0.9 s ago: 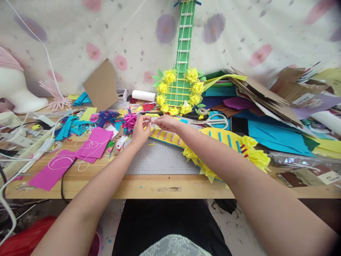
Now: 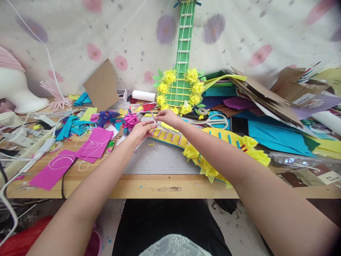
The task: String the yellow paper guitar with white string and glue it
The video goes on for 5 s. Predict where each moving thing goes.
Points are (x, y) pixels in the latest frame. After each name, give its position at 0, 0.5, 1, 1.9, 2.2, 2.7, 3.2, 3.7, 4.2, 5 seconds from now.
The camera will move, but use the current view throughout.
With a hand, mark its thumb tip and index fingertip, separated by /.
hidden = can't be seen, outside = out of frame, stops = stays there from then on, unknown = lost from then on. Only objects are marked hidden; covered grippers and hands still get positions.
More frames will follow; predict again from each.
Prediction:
left hand: (158, 126)/(155, 122) (155, 123)/(154, 122) (157, 120)/(153, 123) (157, 120)/(153, 124) (155, 120)/(152, 124) (153, 116)/(149, 121) (154, 118)/(150, 122) (156, 120)/(153, 121) (159, 121)/(153, 125) (148, 121)/(147, 123)

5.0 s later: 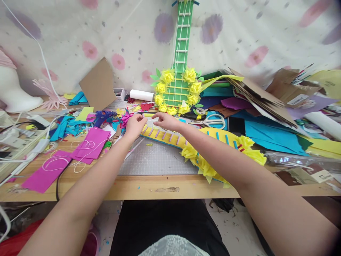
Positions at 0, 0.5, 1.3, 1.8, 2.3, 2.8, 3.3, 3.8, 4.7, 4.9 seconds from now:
white string: (150, 119) (149, 126) (148, 126) (148, 127) (149, 128) (167, 135) (168, 132) (146, 123) (148, 125) (148, 125)
left hand: (146, 121)/(145, 123) (146, 125)/(144, 124) (146, 129)/(143, 128) (145, 127)/(144, 128) (143, 131)/(143, 131) (145, 128)/(144, 127) (143, 127)/(145, 123) (147, 126)/(147, 123) (147, 125)/(146, 123) (150, 125)/(146, 123)
right hand: (154, 123)/(152, 120) (148, 130)/(151, 128) (150, 125)/(150, 128) (149, 126)/(150, 128) (150, 130)/(150, 130) (170, 121)/(168, 119) (171, 134)/(168, 133) (147, 127)/(147, 129) stops

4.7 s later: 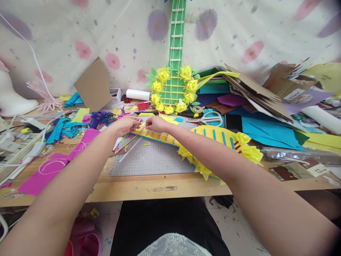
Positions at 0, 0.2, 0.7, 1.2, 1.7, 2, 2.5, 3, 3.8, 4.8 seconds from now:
white string: (144, 125) (145, 125) (158, 129) (180, 138) (179, 138) (180, 138) (174, 135) (150, 129) (144, 126) (141, 121)
left hand: (144, 125)/(142, 123) (146, 125)/(142, 123) (141, 125)/(141, 123) (141, 125)/(141, 123) (143, 126)/(142, 124) (145, 126)/(144, 124) (142, 125)/(141, 123) (140, 126)/(140, 125) (138, 131)/(147, 127) (135, 125)/(144, 112)
right hand: (147, 128)/(147, 129) (146, 127)/(146, 129) (161, 133)/(160, 132) (195, 148)/(196, 147) (197, 150)/(197, 148) (192, 148)/(193, 147) (181, 141)/(182, 141) (154, 130)/(153, 131) (143, 133)/(144, 131) (141, 124)/(142, 127)

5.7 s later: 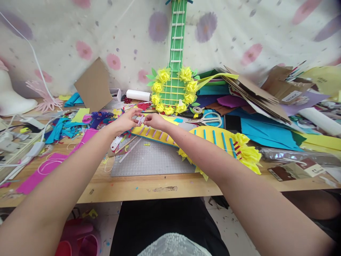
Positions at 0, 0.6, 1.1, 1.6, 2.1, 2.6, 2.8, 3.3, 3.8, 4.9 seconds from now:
yellow paper guitar: (197, 144) (197, 144) (197, 144) (197, 144) (197, 144) (197, 144) (197, 144) (196, 145) (197, 143) (188, 119)
white string: (142, 121) (140, 120) (155, 126) (155, 130) (153, 130) (146, 126) (144, 126) (144, 127) (144, 128) (174, 122)
left hand: (139, 127)/(144, 111) (140, 121)/(141, 112) (141, 124)/(140, 113) (144, 126)/(142, 116) (144, 126)/(144, 117) (139, 125)/(140, 118) (140, 126)/(141, 120) (140, 128)/(143, 126) (139, 127)/(141, 127) (137, 128)/(140, 122)
right hand: (144, 123)/(144, 125) (142, 123)/(142, 124) (159, 131)/(160, 131) (159, 136)/(160, 137) (156, 137)/(157, 138) (150, 129)/(148, 129) (149, 130)/(146, 130) (143, 135)/(146, 130) (148, 141)/(148, 129) (145, 129)/(143, 122)

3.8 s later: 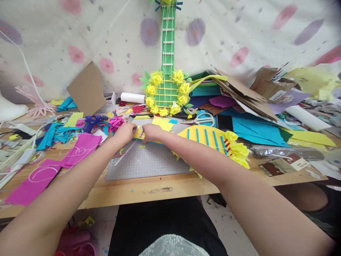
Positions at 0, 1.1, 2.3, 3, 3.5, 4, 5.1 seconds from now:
yellow paper guitar: (191, 144) (181, 121) stops
white string: (140, 131) (168, 123) (130, 125) (135, 127) (138, 131) (138, 127) (137, 127)
left hand: (134, 130)/(136, 129) (132, 130)/(135, 125) (120, 133)/(123, 123) (135, 128)/(134, 129) (135, 130)/(132, 130) (133, 129)/(132, 130) (132, 132)/(132, 127)
right hand: (143, 143)/(143, 131) (140, 131)/(138, 125) (133, 133)/(132, 121) (136, 135)/(133, 118) (139, 137)/(139, 135) (143, 134)/(143, 135) (140, 128)/(138, 128)

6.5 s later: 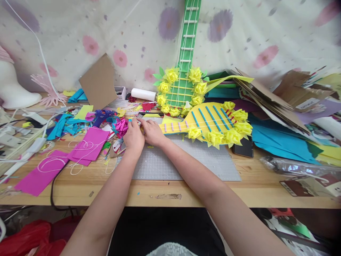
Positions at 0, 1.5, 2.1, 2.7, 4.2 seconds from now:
white string: (141, 123) (146, 126) (146, 126) (147, 126) (153, 123)
left hand: (139, 129)/(137, 119) (143, 128)/(143, 128) (142, 127)/(142, 130) (143, 127)/(142, 132) (156, 122)/(152, 124)
right hand: (141, 131)/(137, 120) (149, 126)/(150, 130) (148, 126)/(149, 127) (149, 126)/(151, 129) (159, 121)/(154, 121)

